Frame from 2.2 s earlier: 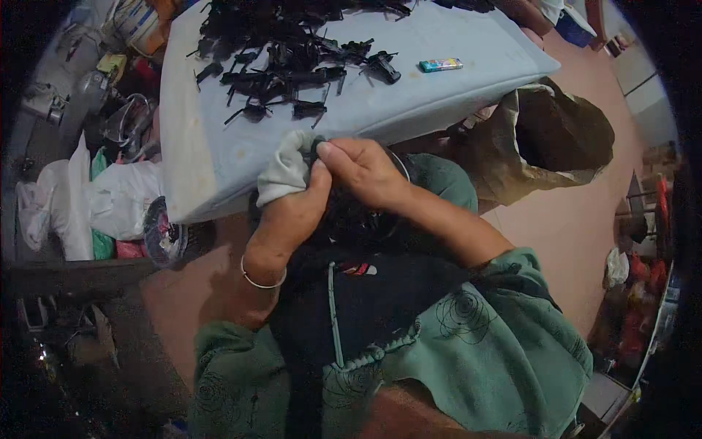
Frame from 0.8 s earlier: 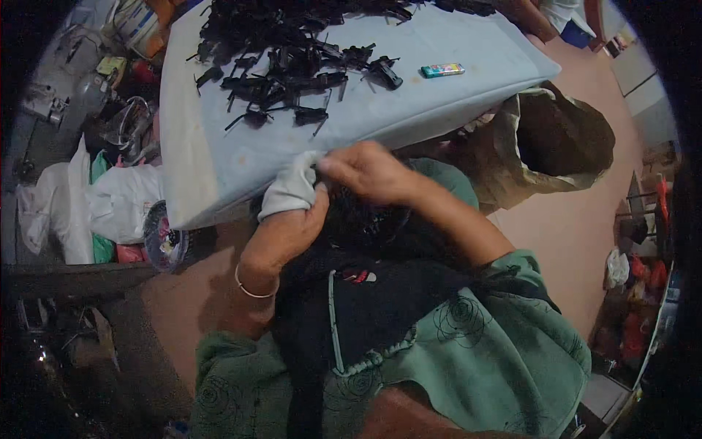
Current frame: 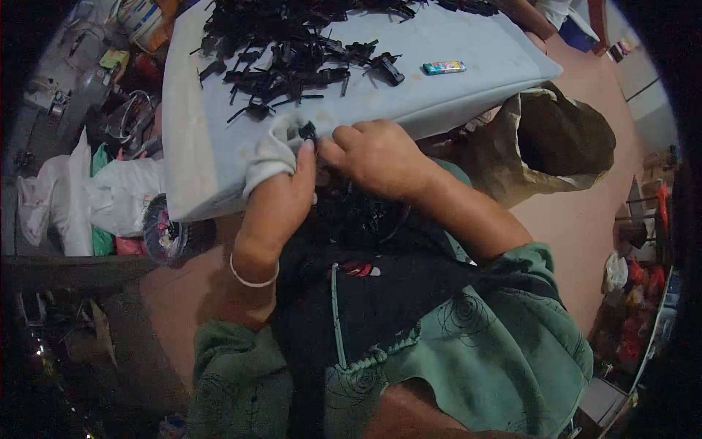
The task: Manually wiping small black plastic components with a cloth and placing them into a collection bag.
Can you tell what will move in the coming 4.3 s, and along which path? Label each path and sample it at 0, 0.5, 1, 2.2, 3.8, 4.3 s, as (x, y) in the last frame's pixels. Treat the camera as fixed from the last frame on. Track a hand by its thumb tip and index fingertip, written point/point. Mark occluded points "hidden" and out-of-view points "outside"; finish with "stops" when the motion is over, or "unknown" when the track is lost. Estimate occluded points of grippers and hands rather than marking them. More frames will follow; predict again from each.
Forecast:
black plastic component: (308, 133) (323, 139) (330, 148) (314, 148) hidden hidden
black plastic component: (386, 70) (386, 70) (386, 70) (386, 70) (376, 93) (344, 171)
left hand: (308, 148)/(297, 129) (318, 141)/(314, 121) (329, 163)/(328, 143) (317, 156)/(317, 141) (329, 159)/(333, 150) (336, 166)/(341, 148)
right hand: (343, 164)/(331, 148) (345, 159)/(357, 146) (334, 159)/(350, 158) (347, 162)/(347, 155) (377, 104)/(382, 86) (355, 187)/(336, 153)

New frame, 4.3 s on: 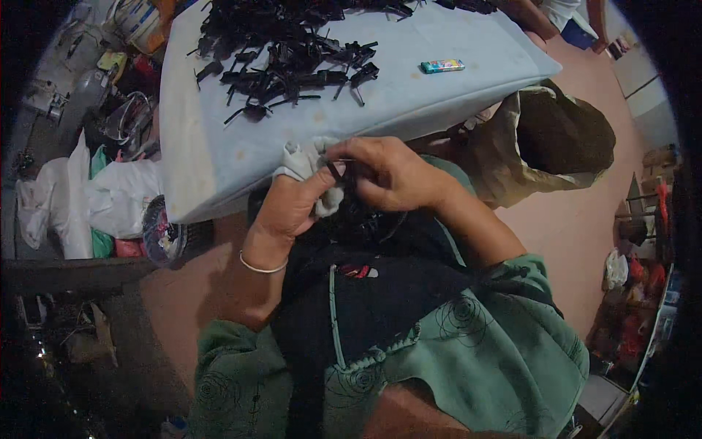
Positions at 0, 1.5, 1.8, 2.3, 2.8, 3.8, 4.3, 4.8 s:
black plastic component: (341, 171) (323, 153) (326, 158) hidden hidden hidden hidden hidden
black plastic component: (364, 75) (364, 75) (364, 75) (364, 75) (330, 128) (327, 143) (335, 158) (331, 150)
left hand: (334, 166)/(339, 148) (320, 161)/(324, 145) (328, 169)/(332, 146) (332, 173)/(329, 149) (333, 139)/(320, 123) (333, 155)/(327, 135) (328, 163)/(338, 154) (332, 166)/(332, 143)
right hand: (353, 186)/(333, 153) (347, 167)/(351, 162) (340, 168)/(349, 173) (353, 124)/(369, 121) (365, 155)/(364, 145) (336, 149)/(339, 159) (342, 166)/(342, 153) (333, 162)/(344, 169)

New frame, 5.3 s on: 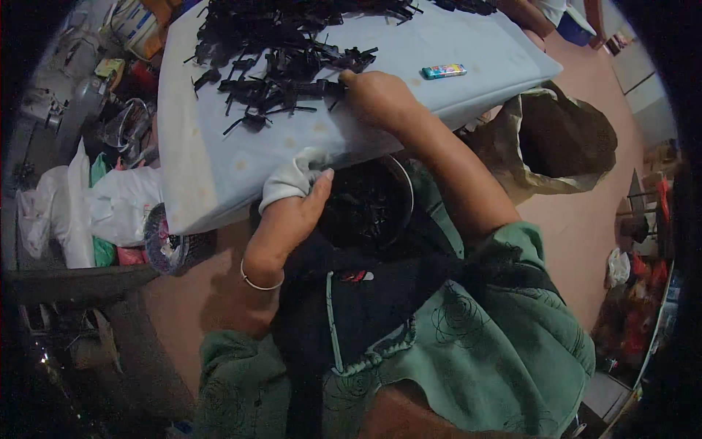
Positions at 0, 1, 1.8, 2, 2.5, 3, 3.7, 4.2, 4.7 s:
black plastic component: (327, 89) (314, 118) (332, 155) (346, 157) (335, 171) (325, 165) (342, 180) hidden hidden
left hand: (331, 176)/(325, 160) (308, 127)/(307, 127) (334, 168)/(330, 146) (342, 175)/(336, 151) (338, 180)/(332, 159) (330, 177)/(326, 158) (343, 189)/(349, 168) (344, 206)/(345, 187) (329, 215)/(328, 208)
right hand: (351, 90)/(350, 84) (345, 155)/(340, 142) (341, 159)/(350, 161) (342, 161)/(354, 166) (337, 165)/(343, 181) (360, 178)/(364, 170) (351, 183)/(358, 182) (364, 202)/(365, 199) (387, 218)/(390, 214)

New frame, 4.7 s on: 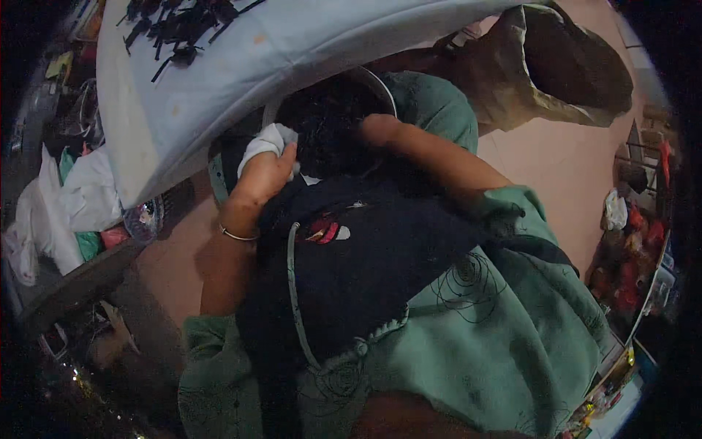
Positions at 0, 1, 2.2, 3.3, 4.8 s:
black plastic component: hidden (281, 110) (260, 125) (260, 114) hidden
left hand: (293, 144)/(292, 136) (257, 130)/(255, 106) (261, 142)/(260, 110) (268, 125)/(247, 99) (256, 108)/(248, 90)
right hand: (366, 139)/(369, 136) (299, 151)/(312, 138) (259, 119)/(282, 111) (262, 113)/(278, 129) (268, 10)/(280, 1)

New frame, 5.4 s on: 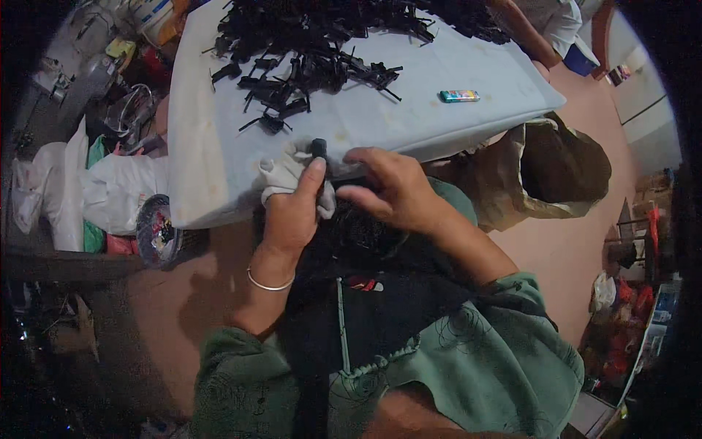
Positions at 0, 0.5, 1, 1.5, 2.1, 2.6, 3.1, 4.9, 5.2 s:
black plastic component: (319, 150) (327, 170) (308, 161) (336, 180) (331, 180) (329, 191) hidden hidden hidden
black plastic component: (381, 77) (381, 77) (381, 77) (381, 77) (381, 77) (364, 108) (370, 131) (349, 177) (333, 167)
left hand: (314, 160)/(317, 155) (334, 183)/(327, 165) (321, 171)/(312, 153) (340, 186)/(340, 161) (336, 189)/(338, 168) (329, 188)/(339, 165) (352, 198)/(348, 173) (355, 179)/(350, 163) (332, 176)/(335, 169)
right hand: (347, 183)/(356, 170) (338, 173)/(350, 180) (346, 175)/(351, 175) (348, 179)/(358, 185) (384, 131)/(393, 140) (378, 128)/(385, 126) (384, 158)/(386, 151) (356, 176)/(356, 187) (367, 191)/(364, 177)

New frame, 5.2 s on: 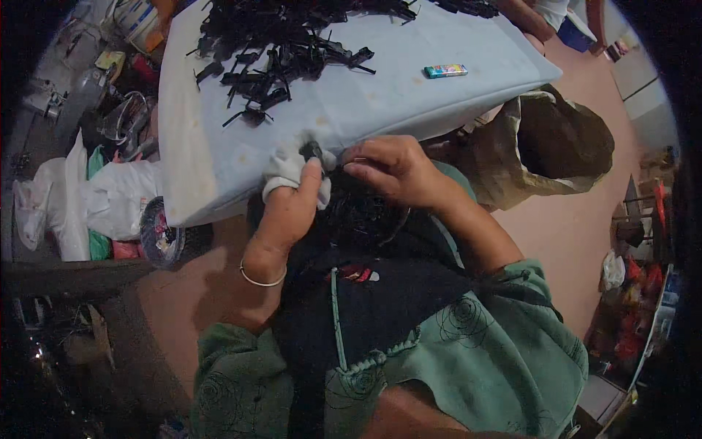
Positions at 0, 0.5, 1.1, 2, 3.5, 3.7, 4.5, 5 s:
black plastic component: (311, 153) (329, 168) hidden hidden hidden hidden hidden hidden
black plastic component: (360, 58) (360, 58) (360, 58) (326, 140) (299, 148) (299, 150) (309, 165) (301, 170)
left hand: (314, 162)/(318, 154) (334, 181)/(341, 156) (332, 181)/(329, 154) (328, 153)/(320, 128) (308, 155)/(309, 141) (305, 159)/(306, 141) (313, 173)/(318, 153) (306, 178)/(307, 158)
right hand: (351, 174)/(348, 160) (340, 174)/(357, 174) (351, 125)/(361, 128) (343, 169)/(349, 159) (338, 176)/(338, 170) (341, 176)/(341, 164) (333, 166)/(341, 169) (306, 175)/(315, 185)

